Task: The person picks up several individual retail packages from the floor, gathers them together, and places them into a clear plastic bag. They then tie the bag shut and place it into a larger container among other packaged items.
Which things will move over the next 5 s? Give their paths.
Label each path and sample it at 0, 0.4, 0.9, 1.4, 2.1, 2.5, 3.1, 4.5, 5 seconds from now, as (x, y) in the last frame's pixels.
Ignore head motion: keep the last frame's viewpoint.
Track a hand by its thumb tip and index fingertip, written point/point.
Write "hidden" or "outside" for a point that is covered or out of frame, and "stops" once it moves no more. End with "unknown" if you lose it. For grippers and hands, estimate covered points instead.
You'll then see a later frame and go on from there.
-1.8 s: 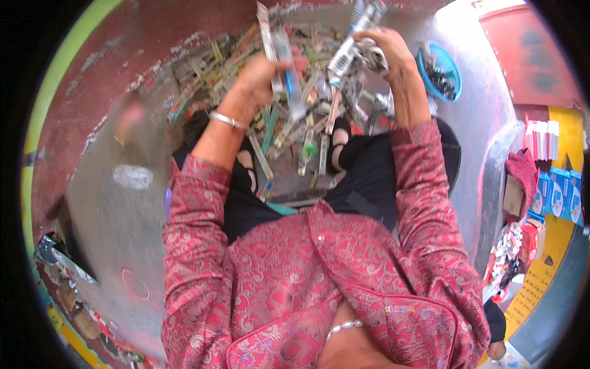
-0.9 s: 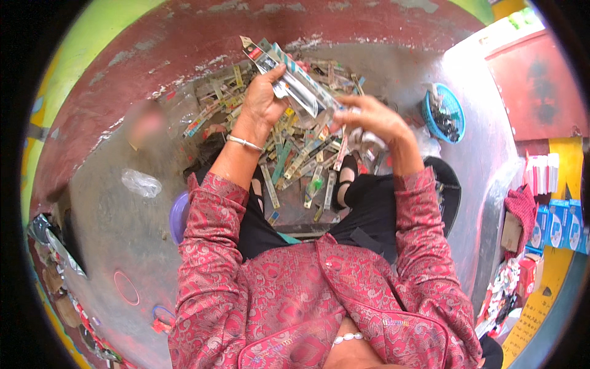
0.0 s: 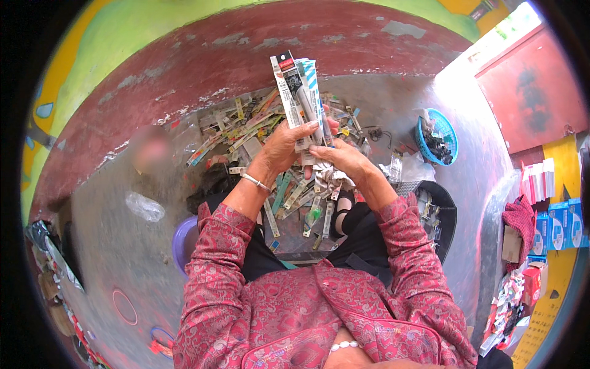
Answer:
bunch of slim pen refill packages: (302, 103) (302, 108) (339, 155) (331, 155) (329, 152) (333, 149) (322, 171) (322, 144) (323, 145)
crumpled grey-white cloth: (330, 175) (367, 142) (357, 145) (348, 147) (355, 162) (348, 153) hidden (359, 151) (361, 155)
left hand: (316, 123)/(324, 111) (317, 124)/(324, 114) (341, 180)/(350, 162) (329, 178)/(337, 163) (308, 171)/(337, 176) (333, 176)/(336, 168) (327, 175)/(330, 169) (320, 152)/(330, 150) (327, 162)/(331, 157)
right hand: (312, 147)/(304, 156) (365, 119)/(362, 123) (362, 105)/(365, 99) (341, 118)/(347, 114) (336, 134)/(324, 126) (336, 127)/(335, 130) (321, 128)/(324, 120) (343, 122)/(341, 124) (339, 125)/(337, 124)

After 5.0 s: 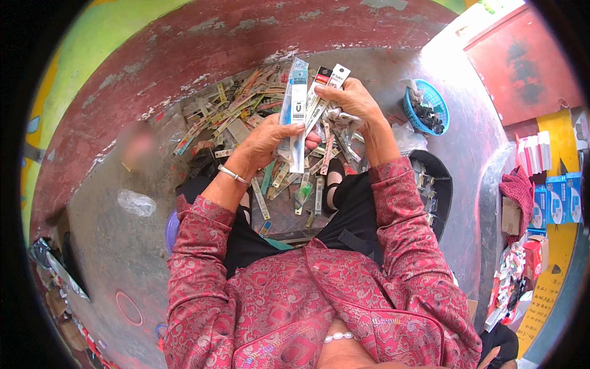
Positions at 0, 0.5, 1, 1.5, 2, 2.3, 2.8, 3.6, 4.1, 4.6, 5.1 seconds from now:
bunch of slim pen refill packages: (301, 111) (303, 108) (292, 100) (304, 103) (298, 105) (257, 98) (274, 87) (274, 96) (311, 128) (308, 117) (307, 93)
crumpled grey-white cloth: (343, 118) (342, 99) (370, 97) (335, 126) (319, 101) (321, 118) (323, 146) (325, 126) (353, 81) (348, 121) (354, 108)
left hand: (306, 127)/(312, 123) (307, 122)/(313, 115) (297, 113)/(305, 101) (303, 118)/(309, 119) (302, 111)/(310, 110) (268, 94)/(281, 94) (280, 90)/(291, 82) (286, 105)/(295, 94) (310, 145)/(324, 130) (307, 138)/(324, 138) (251, 74)/(306, 89)
right hand: (316, 89)/(315, 90) (338, 70)/(338, 71) (370, 64)/(360, 75) (307, 102)/(303, 103) (314, 74)/(322, 76) (282, 128)/(288, 124) (292, 117)/(292, 131) (310, 104)/(318, 107) (357, 58)/(359, 61) (316, 89)/(308, 85) (346, 69)/(340, 65)

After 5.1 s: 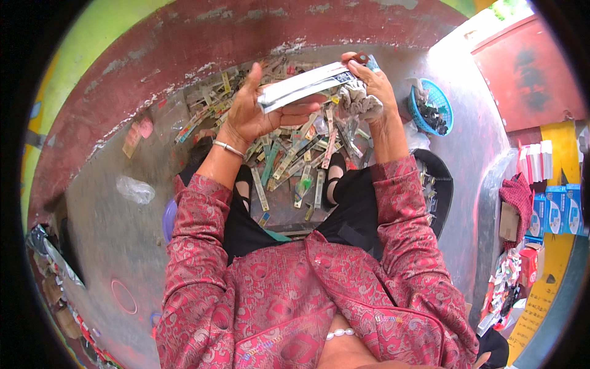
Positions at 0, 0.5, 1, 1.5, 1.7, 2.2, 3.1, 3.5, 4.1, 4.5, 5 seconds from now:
bunch of slim pen refill packages: (312, 85) (284, 76) (290, 82) (307, 103) (309, 101) (314, 98) (311, 117) (309, 97) (309, 104) (312, 105) (300, 140)
crumpled grey-white cloth: (359, 101) (295, 122) (342, 94) (381, 85) (349, 120) (330, 118) (356, 105) (367, 99) (339, 119) (349, 103) (352, 93)
left hand: (256, 63)/(311, 80) (290, 72)/(311, 66) (299, 91)/(310, 92) (312, 116)/(320, 120) (306, 114)/(322, 119) (320, 125)/(320, 115) (321, 130)/(323, 130) (314, 119)/(322, 111) (313, 110)/(320, 116) (318, 126)/(321, 122) (320, 137)/(323, 133)
right hand: (352, 63)/(346, 59) (300, 92)/(310, 80) (338, 75)/(339, 70) (384, 54)/(374, 59) (330, 81)/(318, 81) (311, 89)/(313, 90) (322, 68)/(324, 61) (369, 58)/(360, 71) (320, 91)/(315, 86) (340, 73)/(336, 74) (312, 87)/(308, 84)

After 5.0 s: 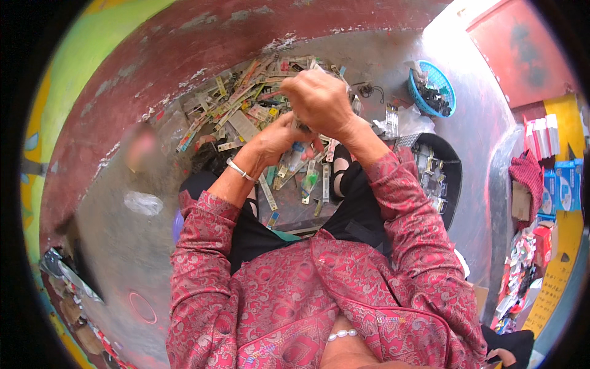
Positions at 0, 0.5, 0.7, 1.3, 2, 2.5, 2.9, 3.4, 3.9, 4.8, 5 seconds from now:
bunch of slim pen refill packages: (297, 138) (305, 115) (303, 128) (298, 109) (302, 109) (310, 116) (310, 108) (320, 117) (325, 129) (297, 110) (305, 114)
crumpled grey-white cloth: (347, 83) (349, 71) (347, 79) (343, 101) (364, 73) (368, 96) (374, 96) (378, 82) (365, 77) (331, 116) (324, 87)
left hand: (318, 132)/(320, 128) (308, 131)/(310, 128) (310, 139)/(312, 134) (307, 116)/(313, 108) (305, 126)/(311, 119) (306, 131)/(319, 134) (300, 113)/(322, 111) (309, 127)/(314, 131) (311, 136)/(315, 128) (304, 120)/(314, 127) (312, 124)/(318, 130)
right hand: (302, 82)/(298, 79) (353, 46)/(350, 47) (307, 69)/(304, 61) (326, 75)/(326, 70) (369, 43)/(373, 42) (329, 71)/(333, 77) (342, 71)/(341, 70) (366, 53)/(365, 57) (368, 49)/(370, 52) (312, 82)/(310, 88) (328, 59)/(328, 57)

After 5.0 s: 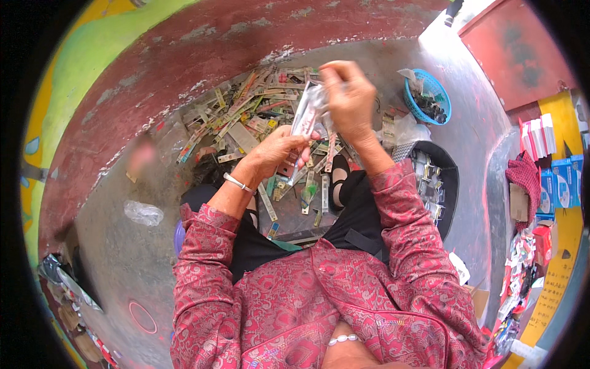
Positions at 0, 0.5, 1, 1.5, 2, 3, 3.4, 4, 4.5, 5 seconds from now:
bunch of slim pen refill packages: (303, 127) (293, 119) (299, 118) (302, 124) (295, 148) (274, 128) (266, 101) (283, 93) (256, 92) (271, 109)
crumpled grey-white cloth: (322, 101) (361, 108) (329, 127) (333, 127) (291, 122) (332, 81) (297, 147) (288, 157) (275, 156) (317, 146)
left hand: (311, 137)/(317, 143) (293, 125)/(309, 129) (307, 134)/(310, 120) (304, 127)/(315, 124) (307, 139)/(312, 125) (282, 139)/(290, 123) (269, 105)/(272, 91) (299, 106)/(300, 92) (243, 68)/(273, 52) (257, 77)/(258, 83)
right hand: (325, 74)/(325, 71) (350, 68)/(334, 78) (305, 102)/(301, 100) (308, 95)/(305, 100) (301, 92)/(301, 88) (341, 54)/(345, 53) (272, 137)/(276, 138) (275, 143)/(268, 127) (261, 142)/(254, 139) (282, 136)/(292, 135)

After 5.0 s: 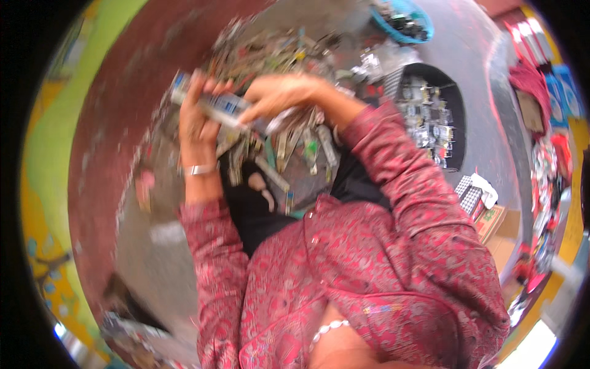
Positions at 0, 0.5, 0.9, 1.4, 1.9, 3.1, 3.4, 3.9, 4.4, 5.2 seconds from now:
bunch of slim pen refill packages: (219, 105) (201, 96) (200, 86) (229, 57) (255, 76) (234, 83) (254, 104) (240, 92) (250, 90) (260, 115)
crumpled grey-white cloth: (284, 117) (279, 119) (276, 121) (270, 65) (278, 91) (293, 65) (292, 70) (289, 81) (282, 87) (255, 80)
left hand: (190, 85)/(194, 89) (183, 82)/(196, 71) (161, 94)/(166, 80) (203, 91)/(214, 56) (254, 95)/(263, 80) (249, 100)/(259, 91) (273, 111)/(274, 113) (229, 100)/(256, 100) (242, 97)/(268, 103) (269, 114)/(283, 109)
right hand: (242, 126)/(255, 117) (217, 99)/(223, 90) (239, 106)/(237, 82) (252, 28)/(242, 34) (243, 70)/(249, 72) (258, 37)/(260, 38) (240, 56)/(235, 51) (239, 55)/(233, 66) (236, 70)/(240, 75) (246, 43)/(249, 41)

